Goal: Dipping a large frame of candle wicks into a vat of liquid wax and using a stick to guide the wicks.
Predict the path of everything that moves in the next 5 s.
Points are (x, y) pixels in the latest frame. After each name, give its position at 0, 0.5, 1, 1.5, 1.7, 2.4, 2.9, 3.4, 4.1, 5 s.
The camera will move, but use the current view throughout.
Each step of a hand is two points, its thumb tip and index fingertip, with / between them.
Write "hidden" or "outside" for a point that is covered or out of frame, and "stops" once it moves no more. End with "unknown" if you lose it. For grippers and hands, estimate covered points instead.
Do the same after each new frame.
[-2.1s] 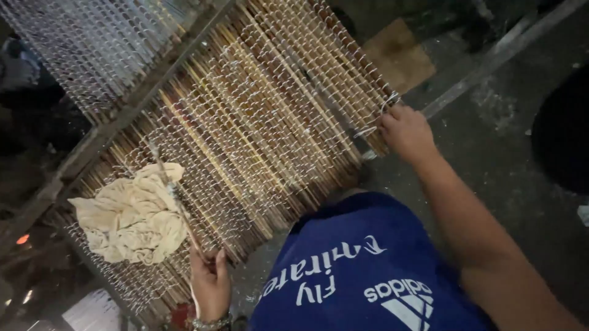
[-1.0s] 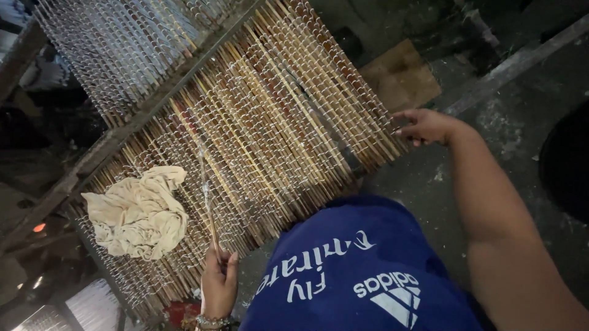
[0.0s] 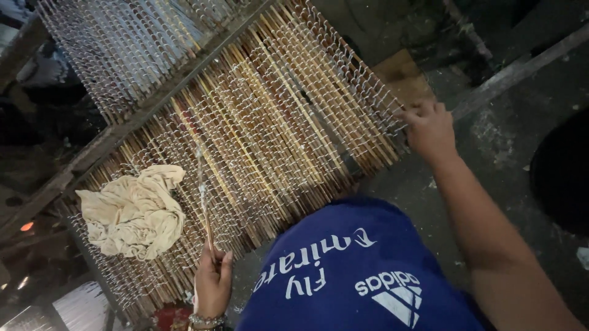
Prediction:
wax-coated wooden stick: (205, 210) (204, 211) (206, 220) (188, 216) (177, 223) (156, 183) outside outside outside outside
bunch of three wooden rods with hanging wicks: (359, 74) (354, 71) (356, 64) (372, 50) (410, 23) hidden outside outside outside outside
left hand: (230, 253)/(229, 258) (231, 257)/(226, 251) (231, 264)/(215, 244) (215, 259)/(193, 236) (198, 254)/(196, 260) (187, 214)/(201, 197) outside outside outside outside
right hand: (415, 122)/(398, 115) (379, 117)/(386, 112) (381, 115)/(395, 108) (403, 105)/(407, 101) (449, 96)/(456, 91) unknown

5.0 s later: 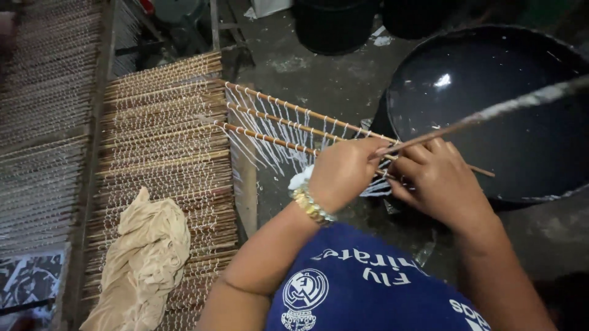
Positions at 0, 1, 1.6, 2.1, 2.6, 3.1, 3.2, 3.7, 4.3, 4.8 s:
wax-coated wooden stick: (456, 127) (441, 201) (443, 164) (407, 119) (416, 125) (419, 115) (423, 118) (433, 123) (380, 92) (416, 107)
bunch of three wooden rods with hanging wicks: (331, 137) (354, 107) (353, 113) (373, 165) (380, 172) (384, 156) (384, 155) (388, 154) (381, 153) (384, 157)
left hand: (380, 152)/(394, 146) (394, 179)/(394, 165) (374, 171)/(391, 147) (334, 143)/(338, 143) (345, 145)/(349, 146) (338, 164)/(358, 146) (341, 165)/(364, 147) (350, 164)/(366, 141) (324, 154)/(342, 128) (336, 163)/(357, 144)
right hand: (393, 179)/(397, 171) (422, 161)/(424, 150) (432, 171)/(432, 160) (432, 208)/(432, 195) (436, 215)/(436, 203) (447, 208)/(450, 194) (447, 209)/(449, 194) (449, 207)/(453, 196) (450, 211)/(453, 200) (456, 215)/(456, 204)

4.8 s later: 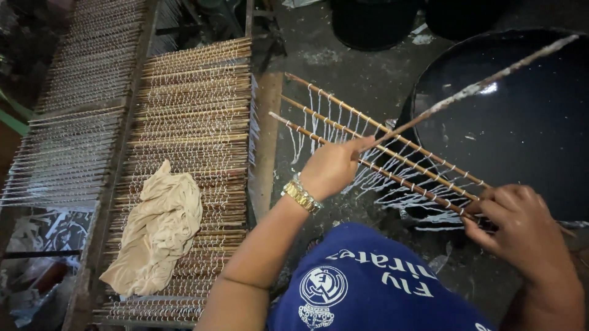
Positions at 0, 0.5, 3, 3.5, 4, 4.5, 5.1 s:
wax-coated wooden stick: (437, 108) (457, 131) (494, 64) (451, 46) (475, 60) (475, 55) outside
bunch of three wooden rods with hanging wicks: (400, 158) (416, 153) (515, 143) (517, 148) (519, 153) (517, 172) (571, 143)
left hand: (347, 158)/(372, 140) (362, 170)/(384, 150) (402, 115)/(435, 87) (389, 105)/(418, 71) (394, 113)/(423, 84) (407, 100)/(430, 74) (506, 158)/(564, 140)
right hand: (469, 227)/(471, 215) (485, 228)/(491, 209) outside unknown

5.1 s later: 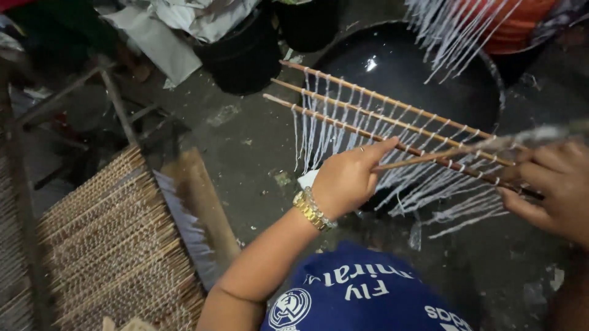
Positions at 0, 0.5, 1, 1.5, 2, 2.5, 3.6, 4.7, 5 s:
wax-coated wooden stick: (451, 153) (440, 158) (383, 154) (279, 211) (288, 227) (291, 250) (331, 178) (306, 198) (304, 197)
bunch of three wooden rods with hanging wicks: (410, 127) (432, 42) (450, 6) (376, 136) (371, 137) (371, 124) (382, 105) stops
left hand: (370, 171)/(395, 139) (386, 146)/(398, 127) (339, 179)/(350, 158) (284, 248)/(281, 235) (292, 248)/(289, 264) (293, 273)/(292, 278) (323, 218)/(323, 206) (303, 236)/(302, 225) (301, 236)/(299, 226)
right hand: (500, 191)/(500, 180) (557, 100)/(559, 85) (516, 43)/(520, 36) (422, 171)/(424, 167) (420, 171)/(420, 166) (429, 163)/(431, 159) (439, 141)/(439, 134) (430, 138)/(430, 132) (428, 140)/(428, 134)

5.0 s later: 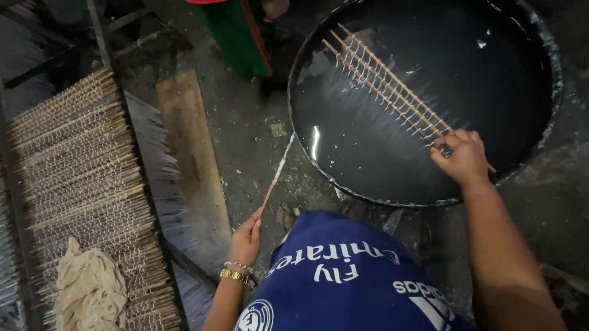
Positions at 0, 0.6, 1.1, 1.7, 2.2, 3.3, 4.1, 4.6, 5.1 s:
wax-coated wooden stick: (275, 180) (347, 155) (441, 124) (401, 148) (467, 140) (401, 95) (392, 118) (370, 143) (412, 124)
bunch of three wooden rods with hanging wicks: (394, 92) (439, 47) outside outside outside outside outside outside outside
left hand: (259, 222)/(262, 208) (308, 192)/(317, 176) (381, 159)/(394, 134) (373, 161)/(378, 152) (398, 168)/(417, 142) (343, 149)/(353, 121) (367, 142)/(372, 126) (350, 158)/(351, 153) (366, 160)/(375, 131)
right hand: (434, 151)/(437, 143) (528, 126)/(532, 112) outside outside outside outside outside unknown

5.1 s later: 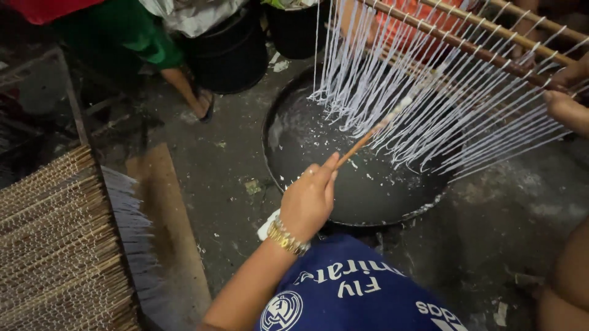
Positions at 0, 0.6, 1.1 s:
wax-coated wooden stick: (361, 143) (349, 179) (368, 147)
bunch of three wooden rods with hanging wicks: (488, 26) (515, 30) (502, 29)
left hand: (334, 177)/(336, 154) (329, 199)/(331, 188) (334, 189)/(337, 164)
right hand: (541, 89)/(543, 87) (559, 82)/(560, 86) (538, 90)/(538, 82)

